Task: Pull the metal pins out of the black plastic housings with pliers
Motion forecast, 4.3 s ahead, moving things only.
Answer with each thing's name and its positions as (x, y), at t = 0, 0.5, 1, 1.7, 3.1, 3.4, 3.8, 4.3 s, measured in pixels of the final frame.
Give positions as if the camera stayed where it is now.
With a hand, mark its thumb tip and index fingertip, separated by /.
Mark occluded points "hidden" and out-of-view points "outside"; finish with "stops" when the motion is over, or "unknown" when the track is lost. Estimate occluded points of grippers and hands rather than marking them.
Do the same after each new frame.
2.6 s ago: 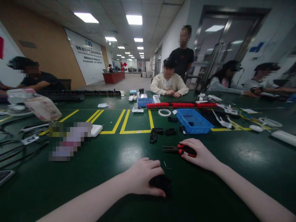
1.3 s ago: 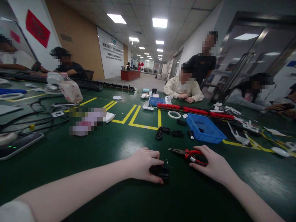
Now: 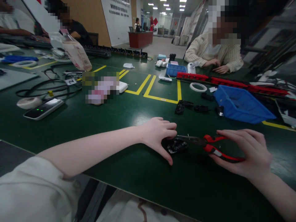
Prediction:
red and black needle-nose pliers: (207, 144) (205, 148) (203, 149) (199, 151) (200, 152) (199, 149) (204, 144) (219, 123)
black plastic housing: (174, 145) (175, 146) (172, 146) (171, 147) (171, 143) (171, 141) (170, 138) (169, 139)
left hand: (173, 165)/(168, 139) (173, 164)/(191, 137) (172, 164)/(186, 138) (173, 164)/(188, 139) (179, 161)/(177, 138) (180, 157)/(179, 133) (181, 155)/(177, 134) (180, 156)/(168, 138)
right hand: (212, 148)/(219, 131) (211, 154)/(215, 135) (209, 155)/(207, 138) (205, 158)/(204, 143) (205, 159)/(205, 141) (205, 155)/(202, 141) (209, 153)/(209, 136) (239, 133)/(202, 126)

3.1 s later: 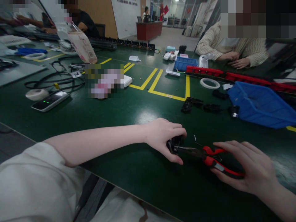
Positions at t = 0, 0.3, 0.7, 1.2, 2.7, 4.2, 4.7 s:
red and black needle-nose pliers: (207, 156) (206, 153) (212, 148) (235, 127) (202, 123) (201, 128) (202, 129)
black plastic housing: (175, 144) (175, 141) (174, 138) (173, 139) (182, 128) (180, 131) (180, 131)
left hand: (182, 165)/(182, 139) (184, 160)/(184, 134) (185, 158)/(182, 135) (184, 160)/(171, 138) (190, 138)/(178, 130) (189, 144)/(177, 132) (188, 142)/(183, 132)
right hand: (213, 164)/(214, 145) (212, 161)/(211, 145) (218, 159)/(219, 140) (261, 140)/(213, 128) (208, 117)/(203, 123) (204, 122)/(203, 128) (205, 122)/(203, 129)

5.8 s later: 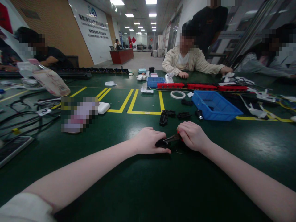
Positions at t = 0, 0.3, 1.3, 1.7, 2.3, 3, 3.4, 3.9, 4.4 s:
left hand: (171, 154)/(161, 143) (164, 147)/(162, 141) (166, 149)/(160, 145) (163, 148)/(160, 144) (163, 148)/(160, 144) (168, 151)/(159, 145) (168, 151)/(160, 145) (171, 155)/(159, 145) (171, 155)/(158, 146)

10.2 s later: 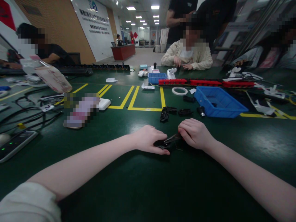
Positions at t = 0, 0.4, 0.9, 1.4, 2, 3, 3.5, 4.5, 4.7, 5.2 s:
left hand: (169, 155)/(158, 145) (170, 155)/(158, 145) (170, 155)/(158, 145) (170, 156)/(158, 145) (167, 150)/(160, 143) (170, 152)/(159, 142) (170, 154)/(159, 142) (164, 147)/(160, 142) (165, 147)/(159, 143) (170, 154)/(159, 143)

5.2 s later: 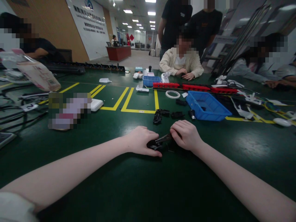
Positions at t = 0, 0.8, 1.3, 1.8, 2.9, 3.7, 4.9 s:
black plastic housing: (154, 145) (155, 137) (154, 141) stops
left hand: (162, 156)/(151, 145) (163, 147)/(158, 128) (161, 151)/(164, 130) (162, 154)/(156, 140) (162, 151)/(159, 134) (162, 151)/(159, 138) (162, 151)/(161, 138)

